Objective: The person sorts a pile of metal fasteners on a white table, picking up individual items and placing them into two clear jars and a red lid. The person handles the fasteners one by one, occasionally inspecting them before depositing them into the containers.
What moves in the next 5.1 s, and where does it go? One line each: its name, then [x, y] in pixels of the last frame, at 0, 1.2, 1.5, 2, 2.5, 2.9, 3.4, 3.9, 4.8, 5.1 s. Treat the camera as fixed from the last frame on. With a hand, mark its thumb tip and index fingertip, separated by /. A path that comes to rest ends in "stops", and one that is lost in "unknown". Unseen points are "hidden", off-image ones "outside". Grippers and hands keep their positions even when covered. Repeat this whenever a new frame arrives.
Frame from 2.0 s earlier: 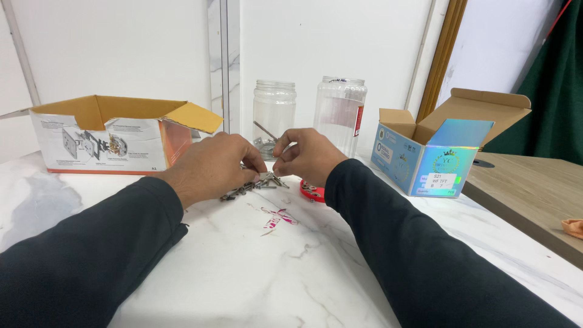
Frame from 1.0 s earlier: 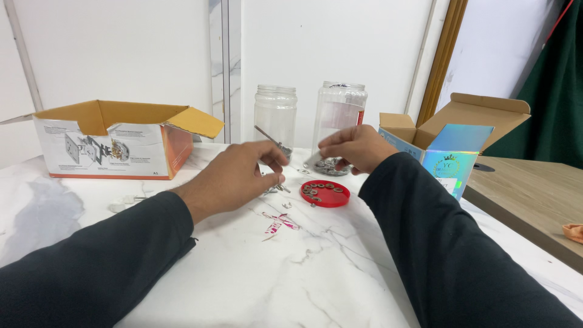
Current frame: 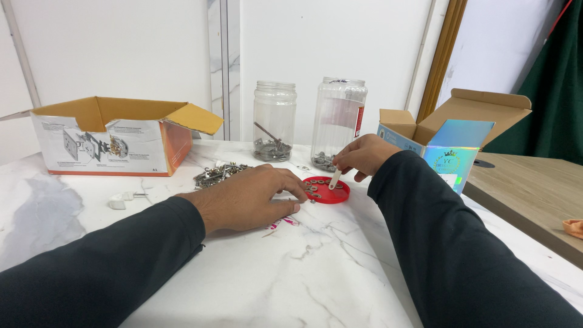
flat metal strip with holes: [334, 179] [328, 183] stops
small metal washer: [339, 187] [339, 187] hidden hidden hidden hidden hidden hidden [336, 180] [324, 178]
right hand: [338, 163]/[336, 164] [342, 175]/[338, 176] [342, 182]/[341, 181] [336, 192]/[337, 187] [337, 191]/[332, 189] [344, 184]/[339, 179] [343, 188]/[340, 184] [342, 188]/[341, 185] [338, 178]/[339, 177] [327, 170]/[331, 177]

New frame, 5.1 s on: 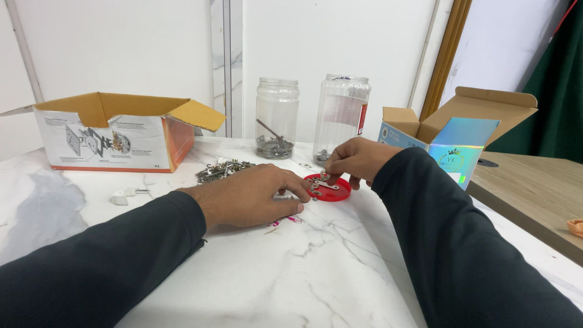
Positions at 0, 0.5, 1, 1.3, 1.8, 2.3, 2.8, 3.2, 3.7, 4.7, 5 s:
small metal washer: [325, 176] [334, 164] [337, 179] [338, 187] stops
left hand: [300, 210]/[304, 203] [299, 209]/[304, 202] [299, 210]/[306, 202] [299, 210]/[306, 201] [299, 211]/[304, 204] [260, 169]/[268, 164] [228, 168]/[238, 166] [224, 156]/[234, 148] [219, 172]/[229, 169] [252, 179]/[250, 175] [250, 179]/[253, 176]
right hand: [328, 169]/[333, 175] [339, 158]/[341, 166] [339, 174]/[341, 178] [345, 187]/[340, 186] [346, 173]/[338, 180] [331, 161]/[328, 164] [267, 177]/[258, 174] [266, 178]/[262, 172] [251, 183]/[245, 176] [321, 162]/[313, 149] [316, 175]/[309, 162]

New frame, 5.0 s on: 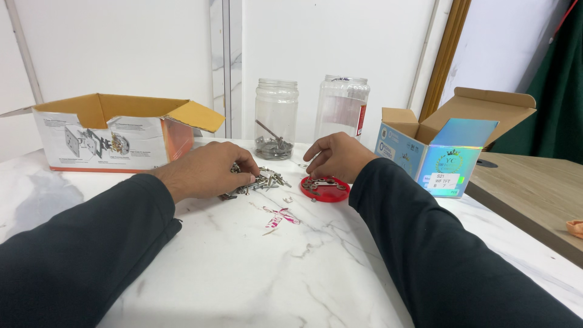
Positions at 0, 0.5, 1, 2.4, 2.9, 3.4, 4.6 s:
small metal ring: hidden hidden hidden [257, 156] [315, 173] [318, 179] hidden
left hand: [251, 180]/[253, 177] [231, 170]/[242, 168] [231, 174]/[239, 170] [255, 159]/[248, 160] [256, 169]/[258, 166] [258, 172]/[257, 173] [236, 179]/[236, 177]
right hand: [317, 176]/[310, 163] [317, 164]/[310, 155] [267, 173]/[256, 162] [261, 163]/[258, 157] [323, 171]/[318, 161] [323, 177]/[317, 165] [255, 176]/[247, 159]

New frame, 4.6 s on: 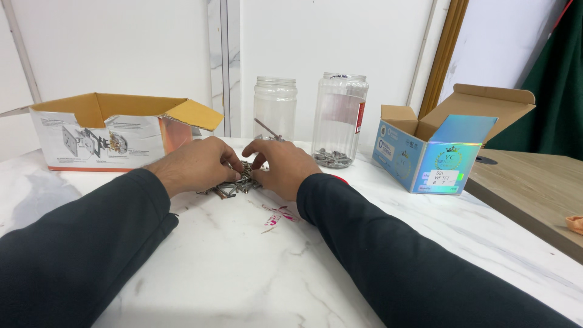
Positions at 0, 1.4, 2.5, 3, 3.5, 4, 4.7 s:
thin silver metal piece: hidden hidden [239, 169] [256, 151] [256, 142] [275, 142] [328, 172]
left hand: [236, 177]/[237, 175] [232, 169]/[236, 169] [228, 169]/[227, 168] [252, 158]/[248, 160] [248, 147]/[250, 146] [267, 148]/[268, 144] [265, 156]/[268, 150]
right hand: [256, 173]/[248, 157] [260, 173]/[248, 167] [252, 179]/[245, 171] [253, 154]/[255, 144] [254, 150]/[256, 139] [285, 155]/[284, 150] [333, 171]/[330, 168]

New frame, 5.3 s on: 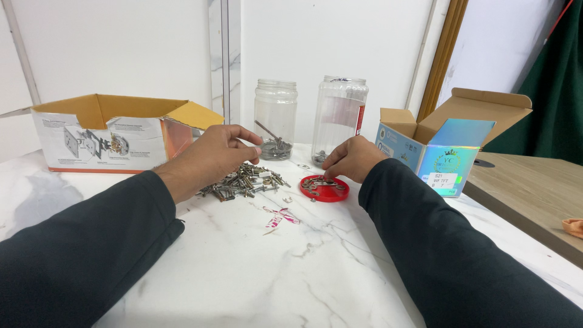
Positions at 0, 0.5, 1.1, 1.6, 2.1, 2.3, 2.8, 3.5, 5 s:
shiny metal washer: hidden hidden hidden hidden hidden hidden hidden [307, 162] [319, 184]
left hand: [259, 156]/[258, 150] [258, 155]/[260, 149] [257, 155]/[259, 151] [234, 154]/[238, 150] [226, 171]/[233, 167] [224, 171]/[233, 167] [227, 167]/[234, 160] [259, 174]/[256, 168] [264, 181]/[264, 177]
right hand: [328, 177]/[326, 171] [329, 175]/[327, 169] [331, 174]/[327, 169] [314, 161]/[313, 157] [267, 173]/[254, 159] [274, 175]/[262, 165] [255, 174]/[247, 161] [316, 162]/[316, 153] [322, 186]/[324, 179]

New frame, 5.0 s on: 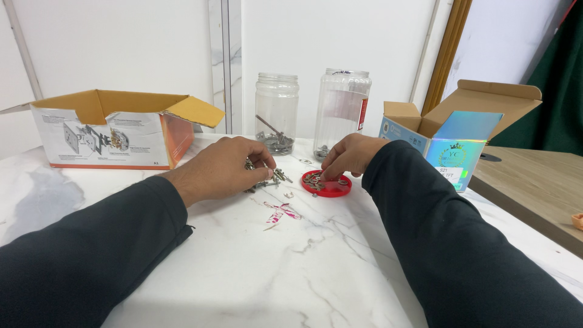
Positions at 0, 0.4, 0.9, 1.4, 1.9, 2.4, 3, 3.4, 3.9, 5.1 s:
small white plastic piece: hidden hidden hidden hidden hidden hidden hidden [251, 139] [154, 91] hidden
left hand: [267, 176]/[267, 172] [256, 168]/[258, 168] [224, 158]/[234, 154] [216, 169]/[224, 160] [226, 174]/[229, 173] [170, 99]/[167, 102] [154, 104]/[156, 107] [247, 147]/[248, 138] [147, 92]/[151, 95] [231, 167]/[230, 153]
right hand: [325, 181]/[327, 174] [322, 170]/[325, 167] [269, 170]/[263, 161] [246, 176]/[236, 161] [266, 168]/[252, 149] [277, 161]/[269, 153] [263, 175]/[257, 165] [252, 142]/[255, 130] [262, 158]/[262, 155] [250, 165]/[249, 153]

